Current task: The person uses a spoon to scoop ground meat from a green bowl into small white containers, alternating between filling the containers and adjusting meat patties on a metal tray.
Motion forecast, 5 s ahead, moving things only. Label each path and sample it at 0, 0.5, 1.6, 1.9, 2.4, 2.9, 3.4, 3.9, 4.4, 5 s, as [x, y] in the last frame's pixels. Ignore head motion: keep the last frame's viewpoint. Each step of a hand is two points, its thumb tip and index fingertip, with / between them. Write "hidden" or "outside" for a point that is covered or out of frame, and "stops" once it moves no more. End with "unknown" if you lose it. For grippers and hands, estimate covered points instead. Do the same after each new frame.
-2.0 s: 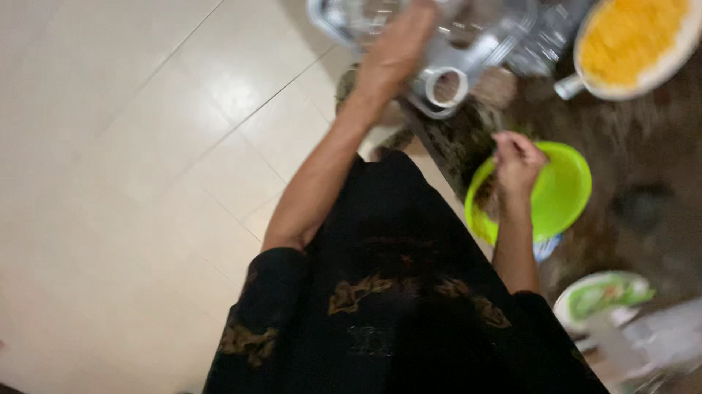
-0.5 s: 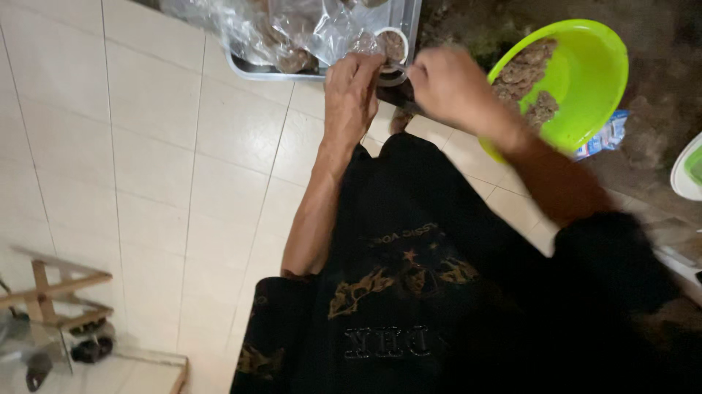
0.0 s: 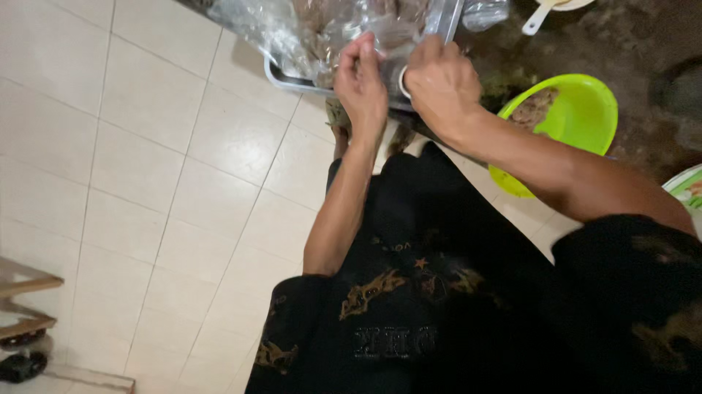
small white cup: [407, 82] [407, 82] [432, 118] [430, 136] [434, 151] [426, 150] [418, 139] [412, 86] [452, 78] [452, 78]
metal spoon: hidden hidden [443, 127] [452, 135] [441, 147] [437, 156] [437, 139] [462, 100] [462, 103] [451, 115]
clear plastic wrap: [307, 31] [335, 69] [335, 69] [335, 69] [335, 69] [335, 69] [335, 69] [335, 69] [339, 28] outside
round ground meat patty: [421, 86] [421, 86] [430, 122] [431, 141] [434, 158] [428, 155] [416, 143] [445, 82] [450, 78] [451, 84]
left hand: [367, 48]/[371, 38] [329, 80]/[329, 77] [416, 139]/[415, 88] [409, 152]/[406, 100] [402, 173]/[417, 126] [395, 177]/[415, 125] [400, 164]/[418, 120] [404, 118]/[387, 63] [368, 34]/[353, 36] [391, 52]/[387, 36]
right hand: [427, 77]/[429, 58] [493, 115]/[491, 114] [459, 157]/[458, 145] [480, 158]/[471, 138] [473, 154]/[471, 144] [464, 157]/[465, 144] [468, 143]/[458, 143] [478, 113]/[474, 110] [477, 115]/[474, 112] [468, 127]/[465, 124]

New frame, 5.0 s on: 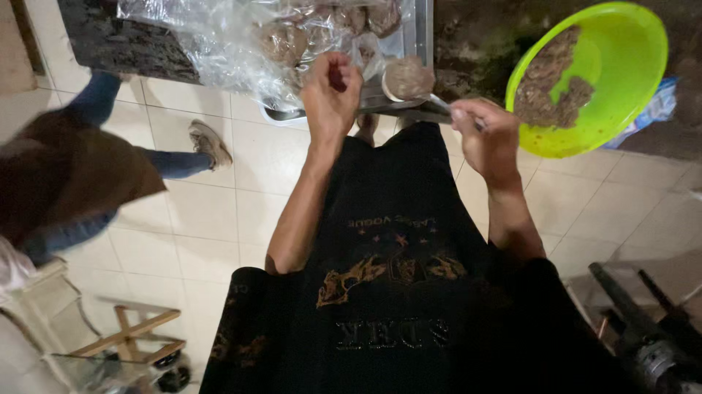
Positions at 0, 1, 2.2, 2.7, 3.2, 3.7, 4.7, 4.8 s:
small white cup: [397, 86] [397, 86] [397, 86] [429, 81] [464, 76] [502, 69] outside outside
metal spoon: [438, 101] hidden [559, 74] [545, 53] [507, 73] [602, 54] hidden hidden
clear plastic wrap: [252, 46] [244, 40] [319, 27] stops
round ground meat patty: [408, 79] [370, 58] hidden hidden hidden [338, 15] stops
left hand: [355, 66]/[346, 53] [359, 74]/[364, 63] [383, 73]/[321, 51] unknown
right hand: [459, 107]/[456, 105] [391, 72]/[402, 69] [584, 95]/[572, 94] [581, 65]/[575, 67] [523, 72]/[523, 72] [620, 64]/[616, 65] outside outside

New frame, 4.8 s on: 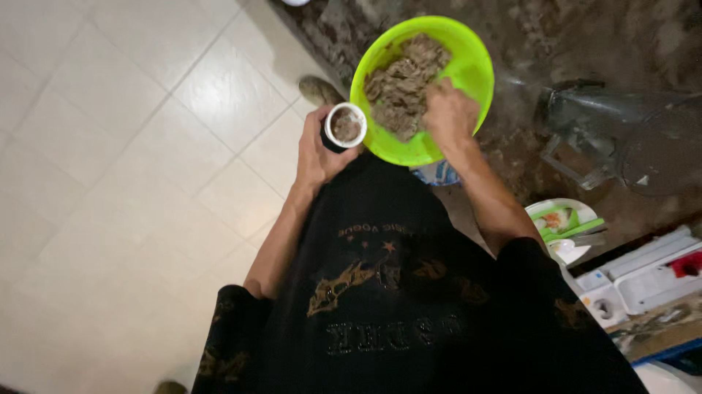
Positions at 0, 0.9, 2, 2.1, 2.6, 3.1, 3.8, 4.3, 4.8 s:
small white cup: [346, 126] [344, 116] [398, 105] [398, 111] [402, 124] [393, 123] [386, 127] [310, 115] [313, 117]
metal spoon: hidden [438, 66] [440, 121] [434, 128] [426, 126] [431, 134] [472, 109] [408, 102] [402, 126]
left hand: [362, 142]/[333, 106] [361, 134]/[333, 97] [400, 130]/[389, 81] [398, 139]/[394, 87] [399, 150]/[403, 98] [384, 153]/[398, 100] [380, 160]/[392, 104] [325, 141]/[301, 96] [330, 136]/[304, 93]
right hand: [431, 106]/[429, 94] [452, 79]/[452, 78] [479, 155]/[471, 137] [469, 152]/[461, 139] [466, 134]/[452, 129] [481, 147]/[462, 133] [503, 133]/[505, 122] [417, 126]/[420, 119] [422, 130]/[417, 128]

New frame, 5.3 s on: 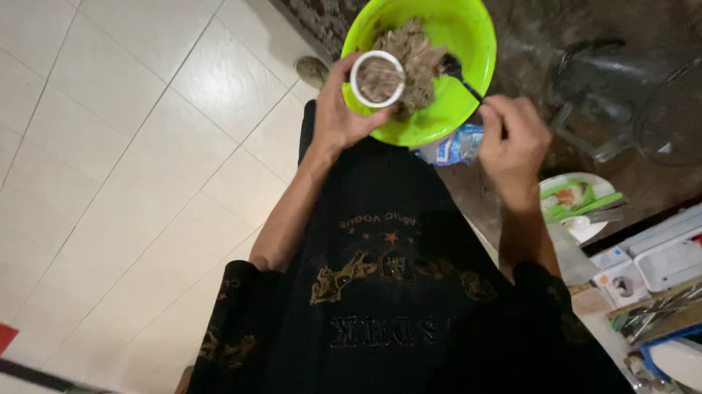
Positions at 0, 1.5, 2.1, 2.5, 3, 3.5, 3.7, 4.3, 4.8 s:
small white cup: [377, 79] [403, 80] [405, 79] [407, 80] [401, 75] [411, 96] [411, 100] [403, 114] [340, 76]
metal spoon: [464, 83] [469, 90] [464, 85] [459, 85] [449, 98] [450, 91] [453, 93] [450, 91] [464, 79]
left hand: [392, 106]/[362, 53] [416, 108]/[389, 54] [416, 108]/[390, 53] [413, 109]/[392, 50] [405, 106]/[391, 53] [403, 128]/[409, 61] [402, 136]/[414, 70] [389, 145]/[419, 81] [347, 110]/[332, 47]
right hand: [487, 108]/[490, 102] [499, 110]/[500, 108] [499, 95]/[494, 99] [492, 95]/[492, 86] [480, 118]/[482, 111] [511, 108]/[499, 100] [514, 106]/[496, 99] [511, 117]/[488, 107] [476, 90]/[481, 87]

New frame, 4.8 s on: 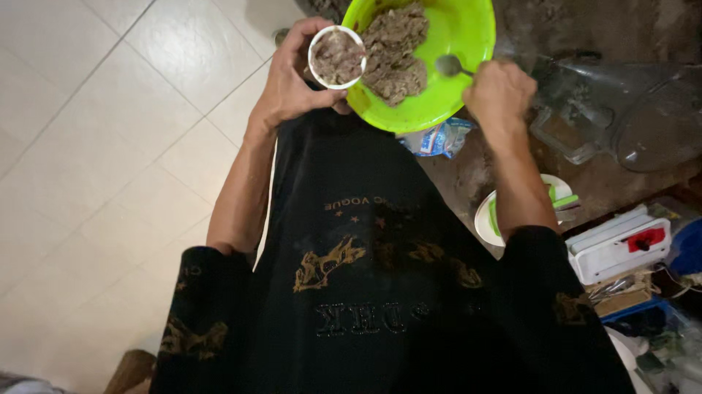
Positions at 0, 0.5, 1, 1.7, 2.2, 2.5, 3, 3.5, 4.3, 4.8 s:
small white cup: [337, 58] [333, 73] [343, 65] [431, 67] [405, 53] [404, 46] [466, 76] [511, 104] [508, 132] [480, 99]
metal spoon: [461, 70] [421, 79] [436, 74] [479, 104] [448, 99] [437, 93] [518, 137] [508, 163] [542, 166] [541, 118]
left hand: [343, 96]/[330, 26] [343, 108]/[326, 46] [358, 95]/[332, 40] [424, 104]/[428, 35] [418, 85]/[384, 31] [417, 84]/[386, 20] [457, 107]/[472, 39] [481, 136]/[534, 80] [479, 154]/[533, 114] [476, 137]/[481, 76]
right hand: [471, 82]/[477, 79] [441, 84]/[439, 79] [455, 86]/[469, 83] [505, 118]/[516, 118] [468, 125]/[456, 131] [451, 123]/[463, 113] [509, 162]/[512, 162] [505, 188]/[510, 189] [561, 201]/[548, 196] [566, 148]/[556, 142]

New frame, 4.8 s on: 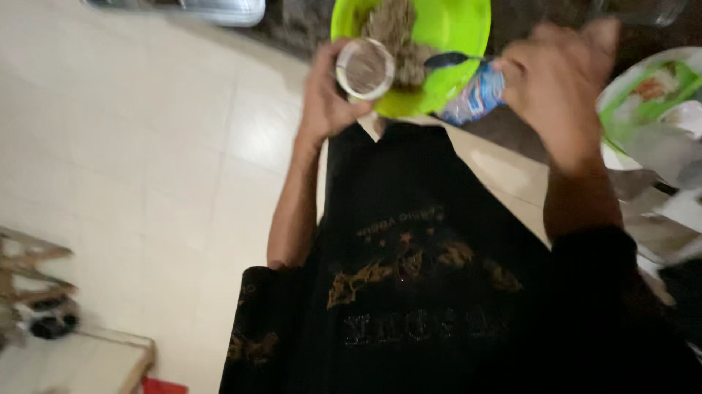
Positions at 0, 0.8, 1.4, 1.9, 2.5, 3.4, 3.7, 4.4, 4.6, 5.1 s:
small white cup: [365, 69] [316, 81] [328, 59] [385, 27] [378, 46] [363, 34] [360, 41] [362, 4] [353, 5] [353, 5]
metal spoon: [467, 58] [425, 17] [428, 22] [453, 22] [461, 21] [426, 42] [398, 55] hidden hidden hidden
left hand: [381, 107]/[354, 48] [338, 101]/[303, 67] [354, 81]/[314, 37] [402, 71]/outside [393, 80]/[357, 25] [382, 69]/[342, 6] [382, 69]/[343, 5] [370, 35]/outside outside outside
right hand: [511, 77]/[501, 76] [449, 14]/[450, 9] [456, 31]/[468, 29] [500, 45]/[512, 35] [492, 38]/[494, 51] [446, 65]/[455, 55] [416, 70]/[419, 70] [392, 43]/[391, 35] [381, 46]/[387, 22] [377, 13]/outside

